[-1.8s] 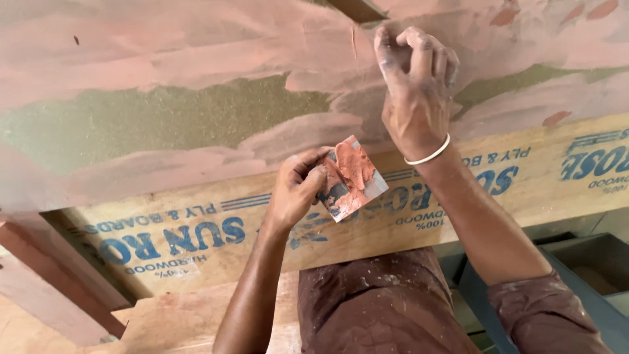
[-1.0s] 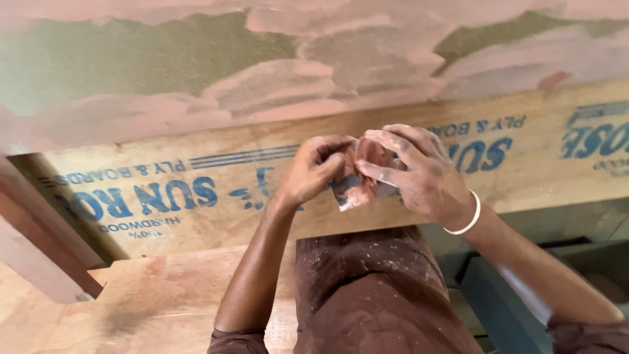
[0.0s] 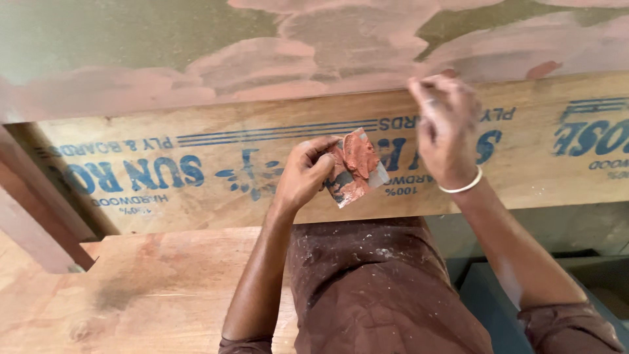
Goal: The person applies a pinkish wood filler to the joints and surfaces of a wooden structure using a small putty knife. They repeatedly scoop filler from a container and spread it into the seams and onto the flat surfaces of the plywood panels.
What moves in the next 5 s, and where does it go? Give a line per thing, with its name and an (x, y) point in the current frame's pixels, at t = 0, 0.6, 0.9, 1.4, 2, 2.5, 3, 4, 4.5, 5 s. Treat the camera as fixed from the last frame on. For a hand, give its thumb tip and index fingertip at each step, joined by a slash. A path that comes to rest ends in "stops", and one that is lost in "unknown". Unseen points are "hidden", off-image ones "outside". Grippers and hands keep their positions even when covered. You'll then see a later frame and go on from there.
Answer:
flat metal putty knife blade: (354, 167) (282, 166) (232, 153) (218, 168) (175, 176) (159, 167) (140, 128) (66, 140) (57, 160) (83, 182)
left hand: (328, 158)/(346, 143) (259, 155)/(274, 143) (204, 148)/(219, 132) (193, 159)/(208, 145) (152, 173)/(164, 157) (138, 161)/(152, 149) (112, 127)/(123, 107) (43, 136)/(60, 121) (40, 152)/(55, 141) (67, 179)/(80, 166)
right hand: (426, 114)/(408, 84) (308, 157)/(277, 145) (266, 143)/(234, 135) (252, 127)/(228, 93) (157, 127)/(130, 106) (164, 137)/(127, 120) (122, 66)/(102, 57) outside outside (38, 112)/(6, 102)

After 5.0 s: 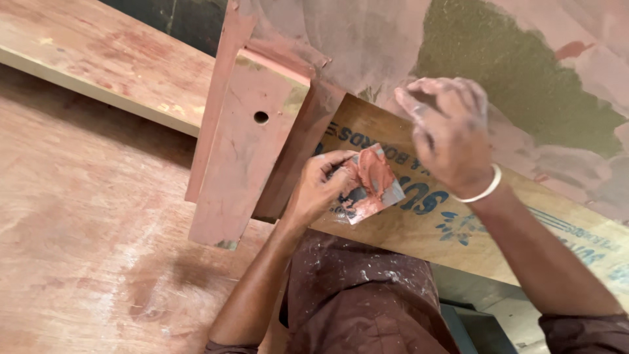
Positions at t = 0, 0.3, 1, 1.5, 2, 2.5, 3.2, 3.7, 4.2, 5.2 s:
flat metal putty knife blade: (369, 184) (358, 184) (352, 195) (353, 213) (340, 223) (318, 230) (321, 239) (318, 249) (326, 226) (281, 158)
left hand: (347, 171)/(361, 161) (335, 172)/(349, 162) (322, 189)/(335, 172) (326, 212)/(338, 195) (314, 225)/(322, 208) (297, 233)/(301, 218) (301, 242)/(306, 226) (297, 249)/(303, 230) (300, 221)/(312, 203) (248, 159)/(258, 137)
right hand: (424, 117)/(400, 89) (411, 137)/(376, 122) (346, 117)/(322, 100) (347, 131)/(322, 128) (338, 201)/(309, 205) (312, 202)/(289, 202) (298, 207)/(273, 210) (324, 232)/(285, 254) (361, 224)/(314, 233) outside

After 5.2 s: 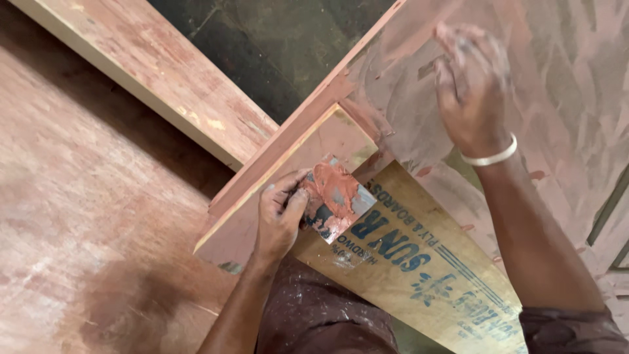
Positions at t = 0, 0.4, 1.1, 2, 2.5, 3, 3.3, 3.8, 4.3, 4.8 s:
flat metal putty knife blade: (334, 199) (335, 199) (310, 218) (273, 228) (213, 236) (181, 247) (188, 259) (184, 256) (153, 275) (388, 335)
left hand: (305, 192)/(316, 175) (308, 192)/(319, 175) (278, 222)/(287, 200) (243, 223)/(257, 208) (181, 247)/(189, 220) (152, 264)/(161, 233) (157, 271)/(165, 243) (155, 270)/(160, 252) (136, 295)/(149, 290) (366, 322)/(392, 301)
right hand: (447, 67)/(438, 36) (453, 52)/(435, 6) (308, 145)/(336, 91) (308, 220)/(256, 229) (247, 200)/(281, 150) (231, 229)/(260, 173) (227, 245)/(228, 190) (236, 264)/(204, 241) (212, 261)/(208, 211) (486, 339)/(466, 348)

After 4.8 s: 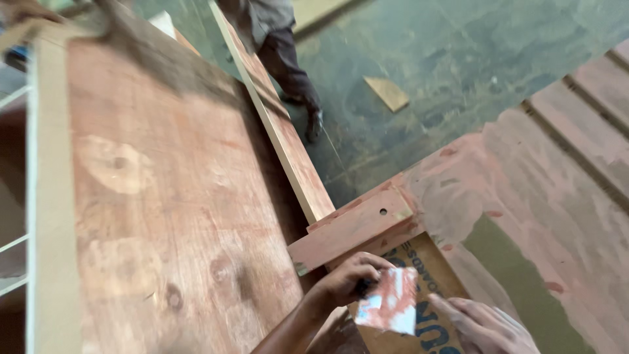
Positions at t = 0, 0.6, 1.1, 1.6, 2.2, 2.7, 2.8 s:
flat metal putty knife blade: (389, 301) outside outside outside outside outside outside
left hand: (376, 276)/(396, 273) outside outside outside outside outside outside
right hand: (462, 325)/(433, 291) outside outside outside outside outside outside

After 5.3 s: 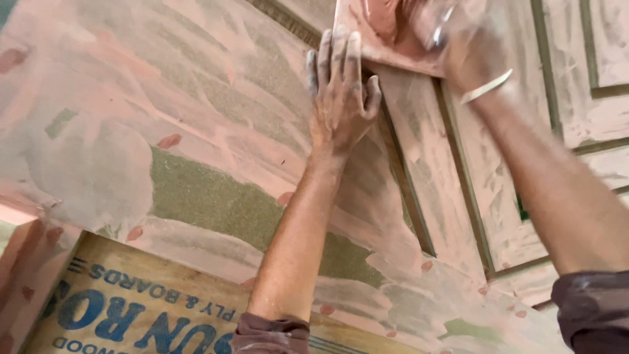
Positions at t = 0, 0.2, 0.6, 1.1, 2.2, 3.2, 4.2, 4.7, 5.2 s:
flat metal putty knife blade: (432, 25) (451, 40) (490, 43) (506, 188) (423, 286) (433, 288) (438, 247) outside (94, 353)
square tray of pink wood filler: (388, 28) (388, 28) outside (426, 118) (421, 170) stops
left hand: (371, 77)/(351, 36) (372, 73)/(344, 32) (368, 51)/(342, 29) (371, 197)/(356, 173) (358, 297)/(356, 277) (295, 342)/(268, 332) (297, 332)/(265, 319) outside outside
right hand: (439, 47)/(428, 32) (473, 41)/(467, 28) (503, 35)/(500, 35) (512, 189)/(501, 173) (435, 292)/(426, 268) (445, 285)/(435, 272) (443, 250)/(441, 241) outside (110, 348)/(93, 351)

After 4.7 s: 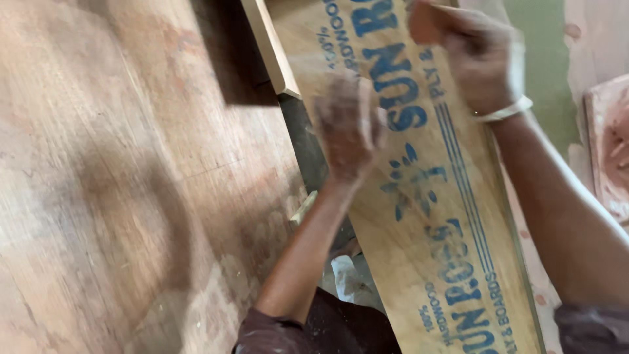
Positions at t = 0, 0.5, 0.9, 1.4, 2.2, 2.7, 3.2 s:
flat metal putty knife blade: (429, 24) (352, 19) (361, 18) outside (314, 66) (286, 31) (308, 55)
left hand: (383, 109)/(360, 80) (321, 88)/(283, 77) (320, 86)/(285, 74) (319, 87)/(285, 74) (316, 91)/(285, 76) (312, 96)/(286, 78) (303, 92)/(285, 77)
right hand: (453, 42)/(440, 25) (369, 23)/(356, 15) (378, 18)/(359, 4) (341, 14)/(333, 1) (320, 56)/(310, 46) (289, 32)/(286, 23) (313, 52)/(328, 52)

